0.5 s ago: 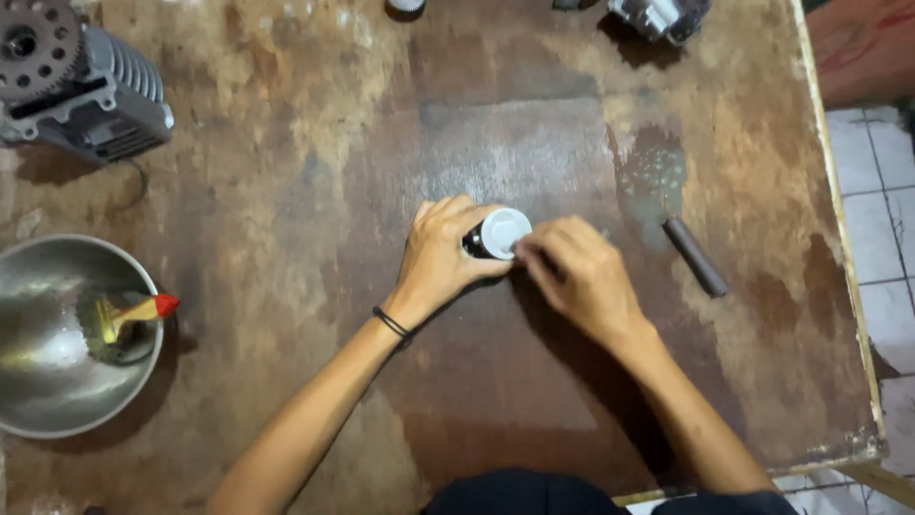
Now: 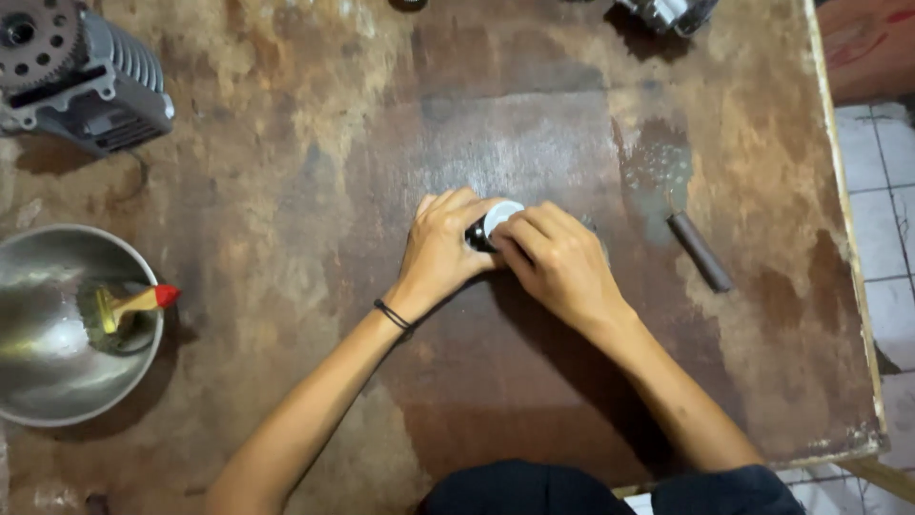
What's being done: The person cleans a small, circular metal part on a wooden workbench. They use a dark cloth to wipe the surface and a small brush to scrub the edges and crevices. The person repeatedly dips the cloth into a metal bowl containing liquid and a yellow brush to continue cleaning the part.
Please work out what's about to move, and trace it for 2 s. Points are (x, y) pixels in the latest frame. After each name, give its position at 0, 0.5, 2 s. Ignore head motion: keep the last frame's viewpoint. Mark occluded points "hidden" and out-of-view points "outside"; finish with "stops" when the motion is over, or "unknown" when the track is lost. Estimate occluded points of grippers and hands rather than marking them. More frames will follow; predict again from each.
small dark cloth: (562, 256) (587, 259) (533, 256)

